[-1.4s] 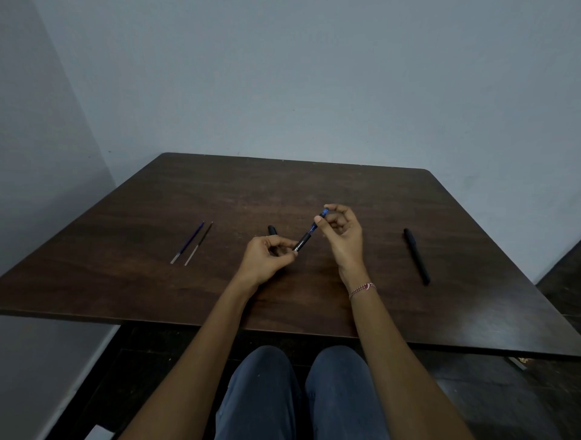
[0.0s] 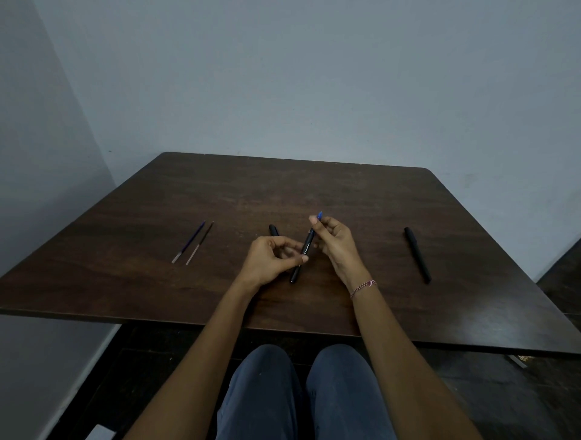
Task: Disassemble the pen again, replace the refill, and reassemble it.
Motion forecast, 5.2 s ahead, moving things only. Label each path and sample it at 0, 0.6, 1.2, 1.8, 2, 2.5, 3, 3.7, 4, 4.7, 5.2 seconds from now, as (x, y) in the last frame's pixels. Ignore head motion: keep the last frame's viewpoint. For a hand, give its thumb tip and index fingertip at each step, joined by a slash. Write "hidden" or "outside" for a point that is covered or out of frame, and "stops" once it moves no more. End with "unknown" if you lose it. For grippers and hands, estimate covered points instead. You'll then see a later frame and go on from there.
right hand: (311, 219)/(307, 221) (319, 223)/(311, 207) (313, 226)/(309, 214) (315, 224)/(306, 210) (314, 224)/(309, 211) (325, 213)/(309, 210) (325, 212)/(315, 211) (315, 223)/(315, 208) (326, 211)/(309, 206) (323, 213)/(318, 213) (313, 225)/(310, 207)

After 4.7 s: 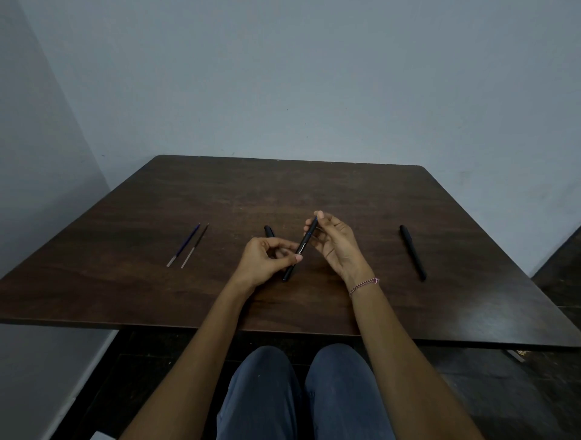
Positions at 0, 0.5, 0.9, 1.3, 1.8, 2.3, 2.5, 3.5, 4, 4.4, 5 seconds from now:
black pen barrel: (299, 250) (299, 250) (298, 249) (298, 249) (298, 249) (299, 250) (299, 248) (298, 250) (297, 250) (298, 250) (270, 226)
blue pen tip with refill: (316, 217) (316, 216) (314, 216) (315, 214) (314, 214) (317, 214) (314, 214) (314, 216) (313, 215) (313, 215) (268, 191)
left hand: (301, 258)/(300, 247) (300, 257)/(299, 247) (300, 257)/(298, 247) (299, 257)/(298, 247) (299, 257)/(298, 246) (300, 258)/(299, 247) (299, 256)/(298, 246) (299, 259)/(298, 249) (299, 257)/(297, 248) (300, 258)/(297, 249) (272, 233)/(266, 226)
right hand: (317, 214)/(313, 214) (308, 226)/(304, 208) (307, 225)/(305, 207) (314, 217)/(304, 210) (315, 216)/(306, 206) (312, 219)/(310, 208) (316, 215)/(306, 207) (309, 223)/(302, 212) (309, 221)/(301, 211) (307, 222)/(304, 212) (300, 225)/(295, 217)

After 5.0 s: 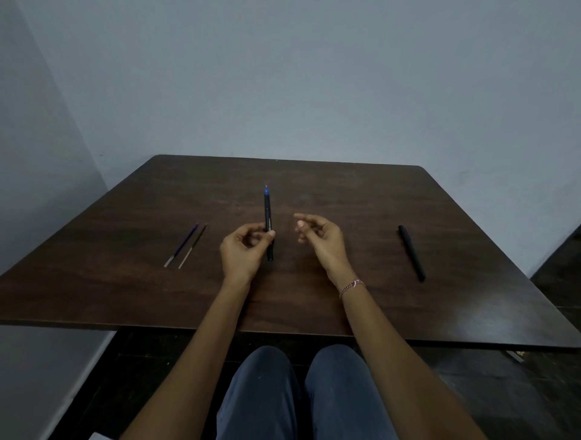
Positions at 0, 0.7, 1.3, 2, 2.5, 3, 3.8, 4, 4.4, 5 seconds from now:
black pen barrel: (269, 225) (253, 223) (269, 229) (286, 241) (290, 246) (290, 248) (292, 247) (290, 247) (295, 243) (297, 242)
blue pen tip with refill: (266, 191) (244, 189) (268, 194) (307, 213) (312, 222) hidden hidden hidden hidden hidden
dark blue pen cap: (267, 231) (266, 232) (295, 223) (331, 215) (327, 214) (320, 219) (314, 220) (310, 221) (318, 218) (324, 215)
left hand: (271, 232)/(265, 225) (257, 228)/(251, 225) (272, 234)/(265, 229) (287, 248)/(285, 243) (288, 252)/(290, 245) (290, 253)/(291, 246) (290, 253)/(291, 246) (289, 251)/(291, 245) (291, 251)/(293, 239) (294, 258)/(294, 243)
right hand: (299, 224)/(294, 216) (267, 242)/(262, 232) (293, 233)/(299, 229) (323, 216)/(342, 208) (322, 215)/(338, 206) (324, 216)/(329, 210) (304, 224)/(318, 210) (301, 225)/(314, 209) (305, 224)/(322, 207) (309, 221)/(330, 204)

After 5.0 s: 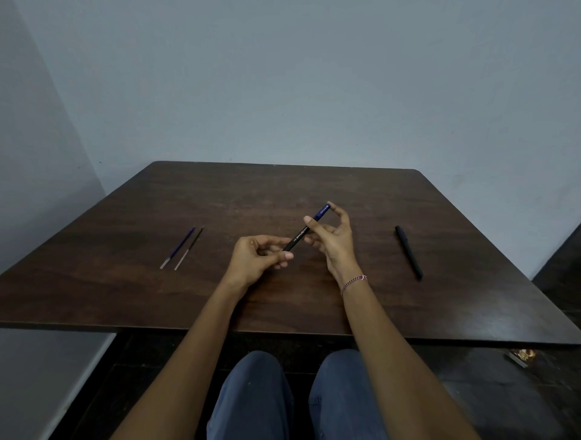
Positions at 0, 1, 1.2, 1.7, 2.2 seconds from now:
black pen barrel: (293, 242) (350, 246) (380, 247) (400, 255) hidden
dark blue pen cap: (320, 214) (354, 223) (377, 223) (391, 234) hidden
left hand: (291, 257)/(290, 242) (360, 271)/(350, 241) (394, 269)/(379, 234) (419, 274)/(400, 246) (424, 277)/(386, 224)
right hand: (305, 221)/(326, 205) (358, 214)/(358, 212) (381, 209)/(379, 213) (393, 217)/(395, 224) (385, 215)/(384, 213)

